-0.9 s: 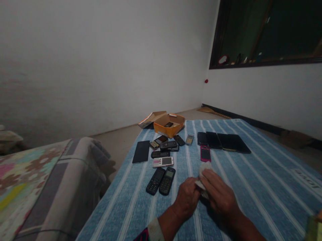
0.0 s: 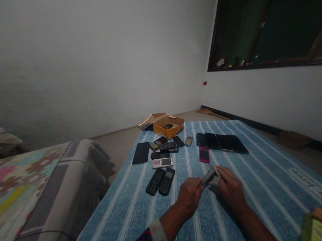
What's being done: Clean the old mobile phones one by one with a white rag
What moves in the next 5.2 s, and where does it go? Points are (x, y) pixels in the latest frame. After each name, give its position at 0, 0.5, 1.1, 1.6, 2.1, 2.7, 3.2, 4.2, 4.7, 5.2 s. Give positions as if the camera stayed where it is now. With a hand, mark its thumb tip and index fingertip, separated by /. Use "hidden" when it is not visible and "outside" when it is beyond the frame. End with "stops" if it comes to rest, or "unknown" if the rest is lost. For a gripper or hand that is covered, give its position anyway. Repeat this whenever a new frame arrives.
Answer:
white rag: (215, 182) (213, 181) (207, 184) (217, 179) (206, 187) (206, 188) (203, 185) (205, 184) (202, 189) (209, 181)
slim black and silver phone: (208, 178) (207, 179) (204, 183) (208, 181) (204, 184) hidden hidden (202, 184) (208, 179) (205, 183)
right hand: (221, 179)/(212, 169) (220, 179)/(210, 169) (208, 183)/(202, 179) (220, 174)/(215, 169) (211, 185)/(201, 177) (211, 183)/(202, 177) (208, 187)/(199, 176) (209, 184)/(200, 175) (205, 187)/(197, 178) (212, 182)/(204, 174)

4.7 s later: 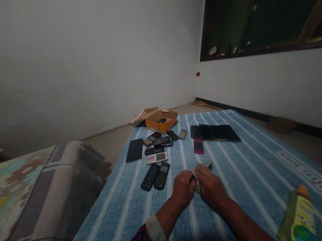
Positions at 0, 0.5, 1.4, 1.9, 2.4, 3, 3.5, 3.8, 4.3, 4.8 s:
white rag: (197, 180) (203, 172) (199, 178) (197, 178) (203, 174) (207, 172) (208, 173) (207, 173) (206, 174) (211, 173)
left hand: (193, 180)/(196, 182) (194, 180)/(196, 180) (193, 180)/(196, 181) (193, 179)/(196, 180) (195, 178)/(197, 179) (201, 174)/(202, 175) (203, 174)/(204, 176) (202, 172)/(203, 178) (201, 172)/(203, 175) (202, 173)/(202, 178)
right hand: (199, 178)/(191, 171) (206, 173)/(198, 166) (201, 176)/(194, 169) (200, 177)/(195, 170) (207, 171)/(200, 165) (213, 171)/(202, 164) (213, 171)/(205, 173) (209, 170)/(205, 174) (208, 169)/(204, 172) (211, 168)/(209, 174)

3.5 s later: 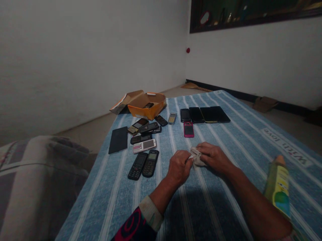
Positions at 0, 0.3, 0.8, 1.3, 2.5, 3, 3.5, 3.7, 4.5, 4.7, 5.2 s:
white rag: (197, 157) (195, 158) (195, 158) (199, 157) (200, 157) (204, 154) (204, 155) (204, 156) (206, 147) (198, 150) (190, 155)
right hand: (201, 155)/(194, 158) (198, 155)/(194, 159) (197, 154)/(193, 157) (200, 152)/(197, 158) (200, 153)/(196, 157) (208, 154)/(199, 150) (206, 154)/(199, 153) (207, 154)/(200, 154) (208, 144)/(203, 144) (202, 149)/(197, 148) (194, 161)/(187, 152)

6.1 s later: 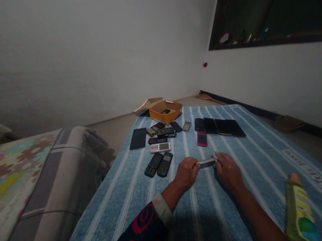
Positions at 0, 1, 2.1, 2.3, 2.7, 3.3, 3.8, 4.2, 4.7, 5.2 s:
white rag: (215, 159) (206, 168) (206, 166) (200, 165) (201, 161) (214, 158) (220, 158) stops
slim black and silver phone: (206, 163) (202, 171) (203, 170) (202, 169) (200, 166) (207, 164) (207, 160) (212, 151) (213, 148) (212, 141)
left hand: (199, 165)/(200, 167) (202, 175)/(201, 173) (201, 176)/(197, 170) (201, 174)/(197, 170) (200, 172)/(199, 171) (200, 168)/(198, 171) (196, 152)/(196, 158) (206, 140)/(205, 143) (211, 140)/(208, 139) (211, 150)/(209, 145)
right hand: (218, 161)/(213, 154) (208, 167)/(205, 172) (211, 168)/(203, 169) (205, 171)/(196, 170) (206, 168)/(198, 164) (218, 159)/(212, 156) (226, 156)/(221, 153) stops

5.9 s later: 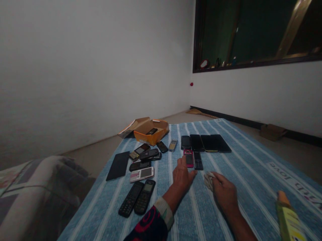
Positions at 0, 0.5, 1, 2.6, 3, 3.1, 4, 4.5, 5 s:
white rag: (209, 180) (211, 182) (211, 185) hidden outside (173, 193) (184, 187) (183, 189) (177, 193)
black keypad phone with gray screen: (145, 197) (145, 197) (145, 197) (150, 195) (157, 199) (159, 200) (172, 200) (172, 200) (170, 202)
left hand: (195, 171)/(188, 157) (197, 170)/(189, 159) (193, 184)/(190, 177) (155, 197)/(150, 188) (160, 203)/(162, 194) (165, 204)/(166, 197) (169, 214)/(167, 203) (170, 213)/(169, 201) (168, 211)/(169, 201)

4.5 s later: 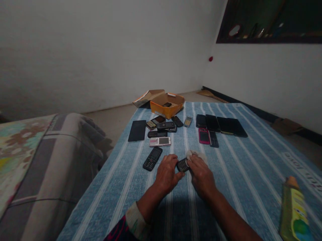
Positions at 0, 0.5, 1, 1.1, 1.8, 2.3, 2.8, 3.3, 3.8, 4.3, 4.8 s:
white rag: (195, 157) (190, 160) (192, 163) (191, 159) (195, 164) (204, 175) (208, 173) (212, 172) (210, 165) (215, 163) (217, 166)
yellow-green spray bottle: (295, 213) (295, 213) (295, 213) (295, 213) (295, 213) (295, 213) (295, 213) (304, 202) (292, 212) (284, 231) (282, 235)
left hand: (181, 173)/(181, 164) (180, 171)/(182, 165) (182, 171)/(181, 164) (182, 172)/(181, 163) (182, 171)/(182, 163) (193, 174)/(194, 162) (215, 178)/(208, 162) (216, 175)/(214, 167) (213, 169)/(214, 162) (218, 166)/(218, 159) (221, 168)/(219, 162)
right hand: (194, 171)/(183, 163) (186, 171)/(176, 167) (190, 173)/(180, 168) (193, 170)/(183, 165) (192, 175)/(183, 169) (208, 168)/(206, 162) (214, 168)/(211, 160) (257, 171)/(255, 164) (265, 166)/(272, 155) (233, 172)/(228, 158) (235, 171)/(230, 156)

